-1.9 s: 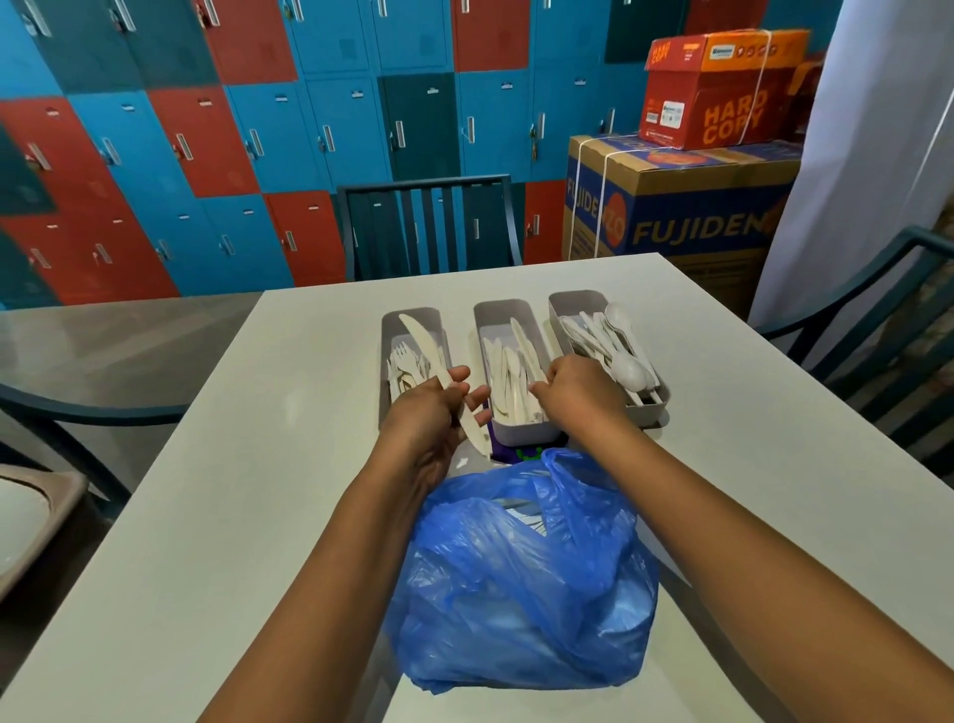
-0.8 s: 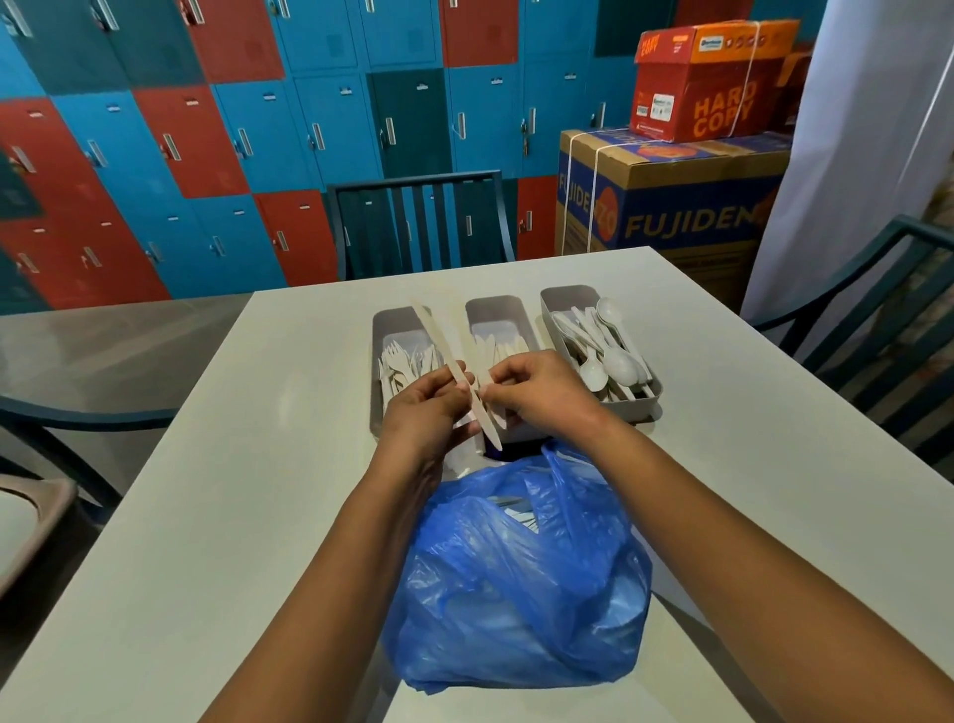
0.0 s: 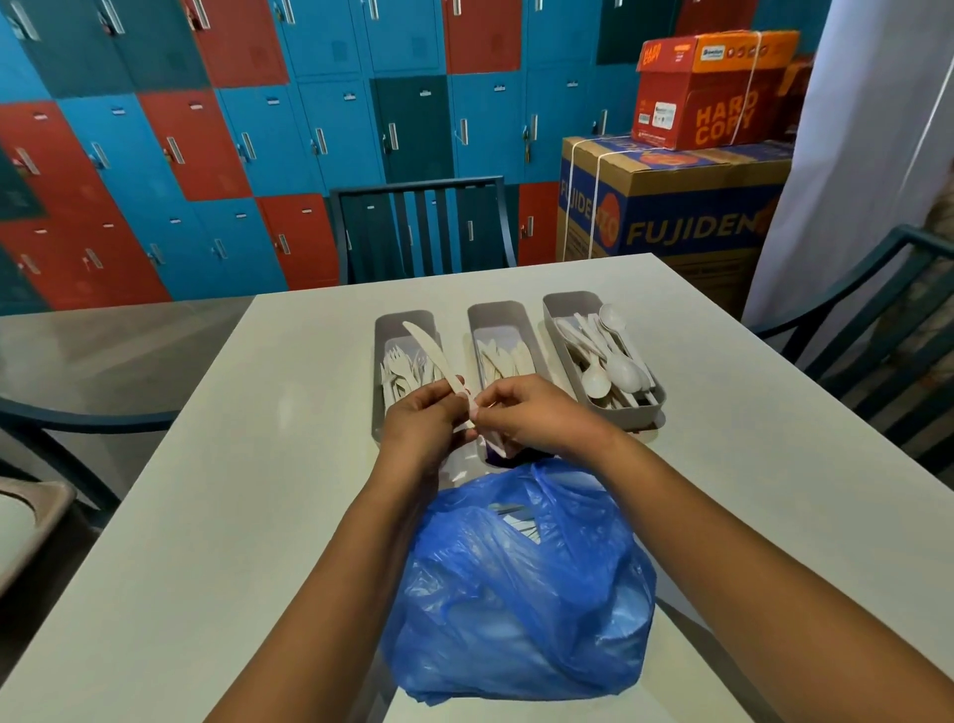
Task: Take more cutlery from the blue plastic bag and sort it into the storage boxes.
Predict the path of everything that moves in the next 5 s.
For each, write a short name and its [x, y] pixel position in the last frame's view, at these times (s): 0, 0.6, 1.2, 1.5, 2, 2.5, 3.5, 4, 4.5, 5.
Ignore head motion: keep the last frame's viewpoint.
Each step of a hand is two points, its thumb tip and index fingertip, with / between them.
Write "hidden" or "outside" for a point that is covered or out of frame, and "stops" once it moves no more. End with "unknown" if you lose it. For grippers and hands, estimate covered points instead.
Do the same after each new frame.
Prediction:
cream plastic knife: [456, 385] [510, 382] hidden hidden hidden hidden hidden hidden hidden hidden
bunch of plastic cutlery: hidden hidden [521, 550] [525, 555] [535, 543] [529, 476] [440, 393] [447, 410] [443, 413] [436, 406]
left hand: [467, 400]/[471, 390] [468, 384]/[474, 371] [508, 544]/[495, 536] [525, 565]/[532, 476] [544, 563]/[536, 528] [534, 534]/[532, 505] [445, 363]/[453, 368] [461, 395]/[467, 376] [460, 399]/[465, 379] [448, 384]/[451, 366]
right hand: [467, 413]/[471, 419] [499, 369]/[519, 356] [525, 491]/[584, 479] [570, 511]/[566, 472] [563, 477]/[551, 462] [592, 486]/[580, 466] [445, 414]/[457, 412] [465, 400]/[477, 418] [482, 399]/[479, 420] [472, 391]/[468, 413]

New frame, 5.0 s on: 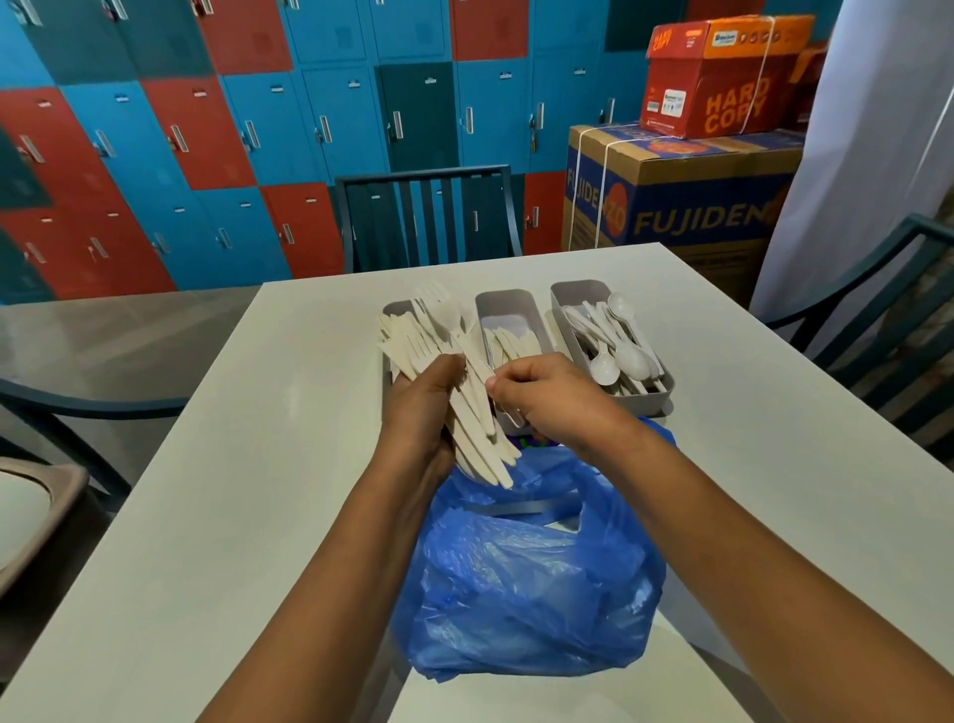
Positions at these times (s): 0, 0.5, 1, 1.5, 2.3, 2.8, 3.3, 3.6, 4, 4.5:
bunch of plastic cutlery: [447, 391] [452, 397] [378, 375] [374, 377] [383, 389] [372, 380] [378, 387] [387, 389] [380, 392] [377, 394]
white plastic fork: [462, 343] [464, 323] [437, 361] hidden hidden hidden hidden hidden hidden hidden
white plastic fork: hidden hidden hidden hidden hidden hidden [369, 349] [377, 348] [425, 367] [420, 361]
left hand: [460, 368]/[462, 351] [471, 373]/[470, 349] [382, 351]/[385, 344] [380, 350]/[382, 347] [394, 357]/[393, 348] [383, 350]/[384, 350] [388, 357]/[391, 355] [394, 359]/[398, 358] [383, 360]/[384, 364] [383, 362]/[384, 366]
right hand: [484, 376]/[479, 397] [481, 358]/[486, 383] [449, 369]/[438, 365] [418, 376]/[419, 376] [437, 375]/[435, 379] [430, 378]/[434, 384] [388, 349]/[392, 379] [401, 375]/[404, 384] [445, 384]/[458, 385] [423, 373]/[441, 385]

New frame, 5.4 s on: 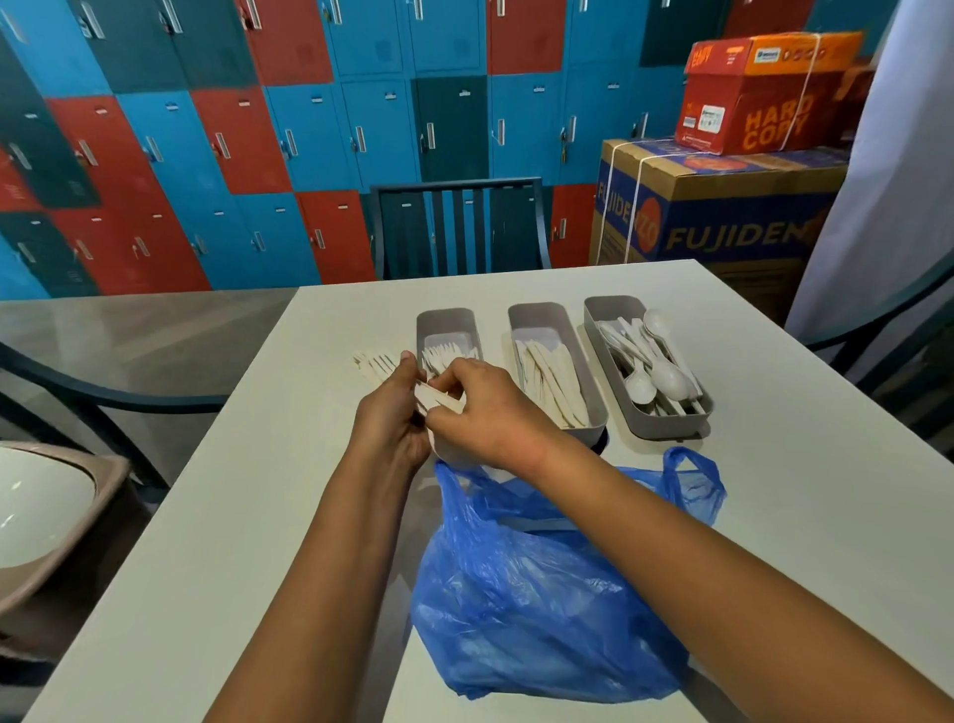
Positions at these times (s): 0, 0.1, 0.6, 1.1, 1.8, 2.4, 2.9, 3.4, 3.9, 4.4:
bunch of plastic cutlery: [428, 397] [430, 393] [428, 377] [426, 385] [427, 397] [410, 394] stops
white plastic fork: hidden hidden [433, 350] [440, 346] [470, 371] [467, 355] [471, 362] [473, 363] [477, 369] [482, 358]
left hand: [414, 353]/[429, 372] [425, 354]/[438, 363] [433, 345]/[442, 339] [444, 361]/[445, 346] [426, 369]/[427, 364] [410, 369]/[414, 361] stops
right hand: [427, 404]/[430, 386] [437, 393]/[439, 379] [459, 369]/[456, 382] [463, 362]/[449, 361] [498, 376]/[481, 363] [466, 391]/[455, 382] [476, 390]/[465, 372] [474, 394]/[480, 386] [496, 387]/[494, 389] [498, 382]/[493, 386]

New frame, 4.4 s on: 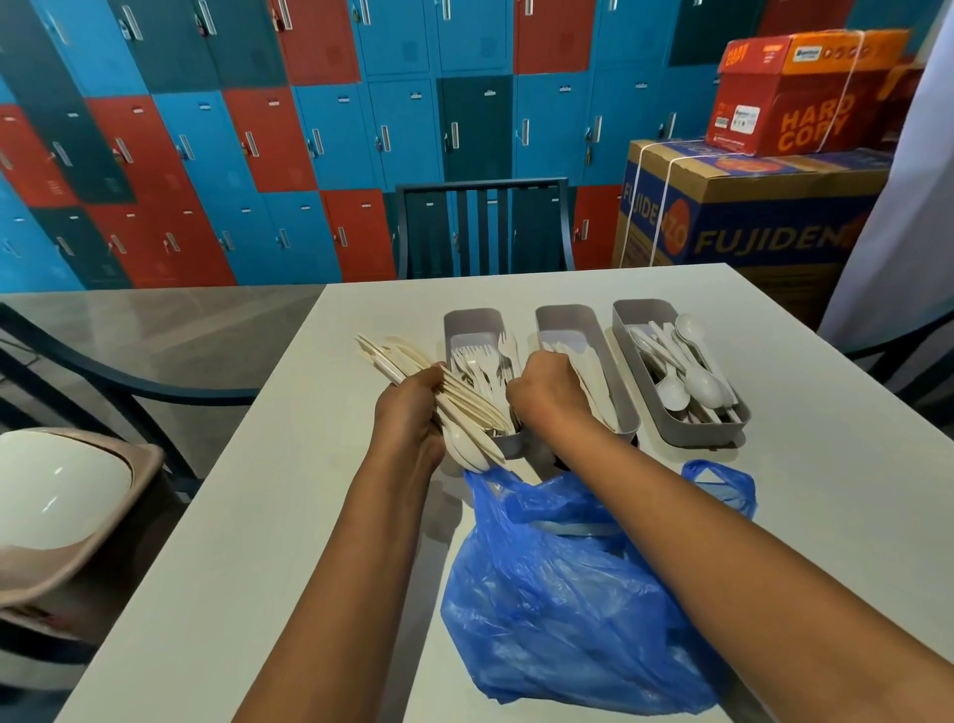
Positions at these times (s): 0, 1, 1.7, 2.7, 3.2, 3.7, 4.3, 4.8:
bunch of plastic cutlery: [441, 394] [455, 397] [479, 401] [486, 404] [499, 393] [504, 394] [518, 394] [515, 412]
white plastic fork: [511, 359] [502, 380] hidden hidden hidden hidden hidden hidden
cream plastic knife: hidden hidden [495, 390] [525, 395] [577, 373] [572, 387] hidden hidden
cream plastic knife: hidden hidden hidden hidden hidden hidden [539, 392] [561, 385]
left hand: [445, 372]/[446, 367] [455, 377]/[455, 370] [487, 387]/[485, 378] [487, 383]/[480, 376] [505, 370]/[492, 370] [509, 374]/[493, 368] [525, 374]/[510, 362] [516, 393]/[514, 386]
right hand: [527, 384]/[522, 388] [510, 359]/[515, 399] [508, 410]/[507, 421] [534, 406]/[545, 410] [583, 379]/[598, 389] [564, 372]/[575, 382] [544, 397]/[542, 410] [570, 390]/[571, 403]

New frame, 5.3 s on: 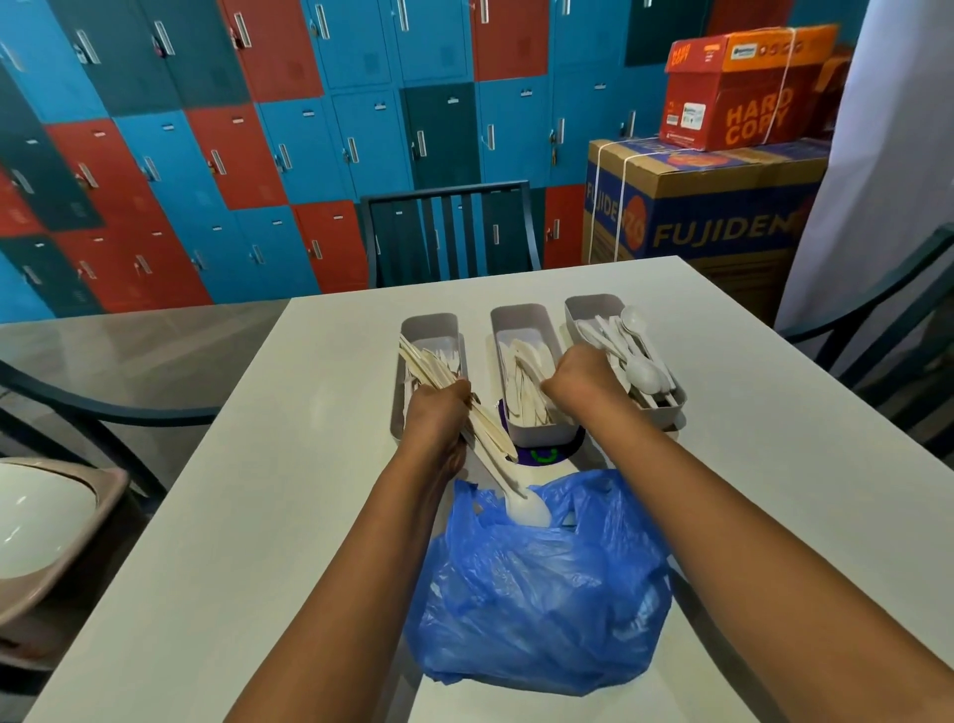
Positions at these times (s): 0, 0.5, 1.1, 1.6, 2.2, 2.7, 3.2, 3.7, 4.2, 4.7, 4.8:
bunch of plastic cutlery: [465, 405] [463, 412] [441, 382] [455, 388] [462, 394] [468, 399] [469, 399] [471, 402] [483, 403] [456, 398] [457, 399]
cream plastic knife: hidden hidden hidden hidden [480, 382] [489, 388] [490, 390] [495, 390] [506, 385] [527, 373] [540, 372]
left hand: [464, 389]/[468, 387] [457, 384]/[464, 381] [448, 358]/[445, 358] [462, 372]/[473, 364] [470, 375]/[467, 369] [479, 381]/[471, 376] [477, 381]/[472, 378] [485, 385]/[480, 378] [495, 382]/[495, 375] [465, 375]/[468, 371] [462, 376]/[465, 368]
right hand: [550, 388]/[554, 386] [473, 479]/[494, 473] [460, 360]/[470, 384] [469, 375]/[478, 394] [503, 401]/[500, 398] [511, 409]/[498, 409] [503, 411]/[507, 417] [509, 409]/[511, 406] [512, 401]/[513, 398] [562, 387]/[547, 387] [582, 376]/[567, 376]

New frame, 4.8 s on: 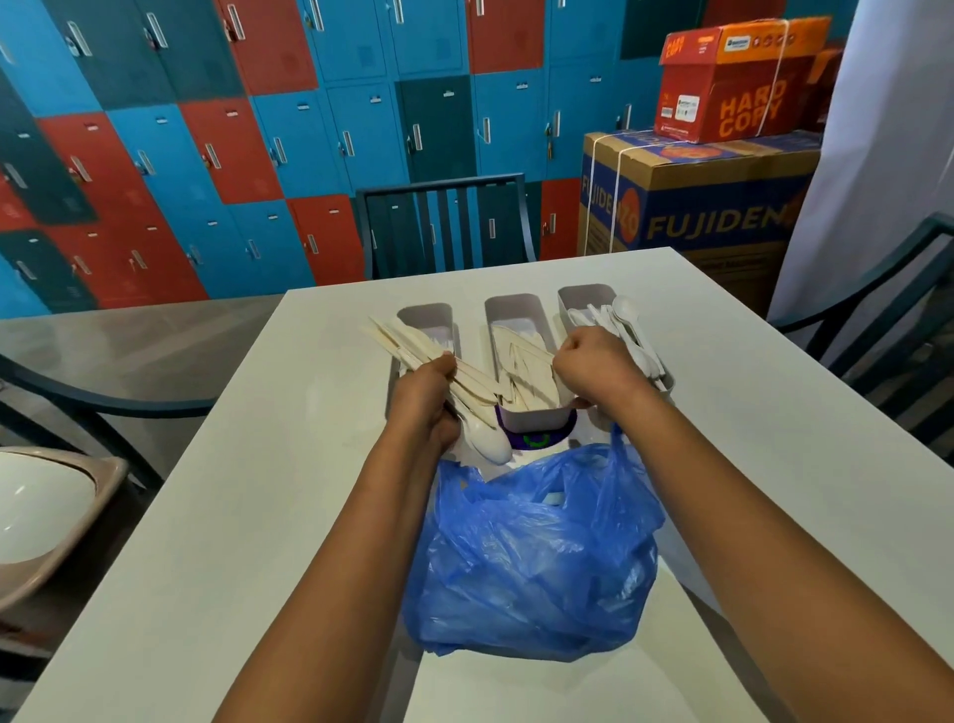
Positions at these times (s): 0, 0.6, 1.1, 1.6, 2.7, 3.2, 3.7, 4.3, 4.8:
bunch of plastic cutlery: [450, 385] [462, 393] [465, 392] [462, 394] [464, 401] [452, 380] [460, 360] [470, 373] [481, 374]
cream plastic knife: hidden [455, 360] [470, 370] [522, 353] hidden hidden hidden hidden hidden
cream plastic knife: hidden hidden hidden [451, 361] [527, 353] hidden hidden hidden hidden
cream plastic knife: hidden hidden hidden hidden hidden hidden [471, 355] [525, 339] hidden
left hand: [455, 362]/[458, 355] [472, 375]/[473, 370] [473, 373]/[475, 368] [471, 374]/[478, 371] [471, 380]/[474, 380] [455, 358]/[460, 355] [467, 332]/[463, 334] [474, 353]/[477, 355] [490, 344]/[502, 360]
right hand: [572, 361]/[557, 361] [491, 339]/[502, 354] [509, 394]/[510, 405] [529, 364]/[549, 362] [548, 375]/[551, 378] [463, 361]/[477, 384] [484, 375]/[481, 369] [533, 364]/[536, 361] [488, 356]/[501, 375]

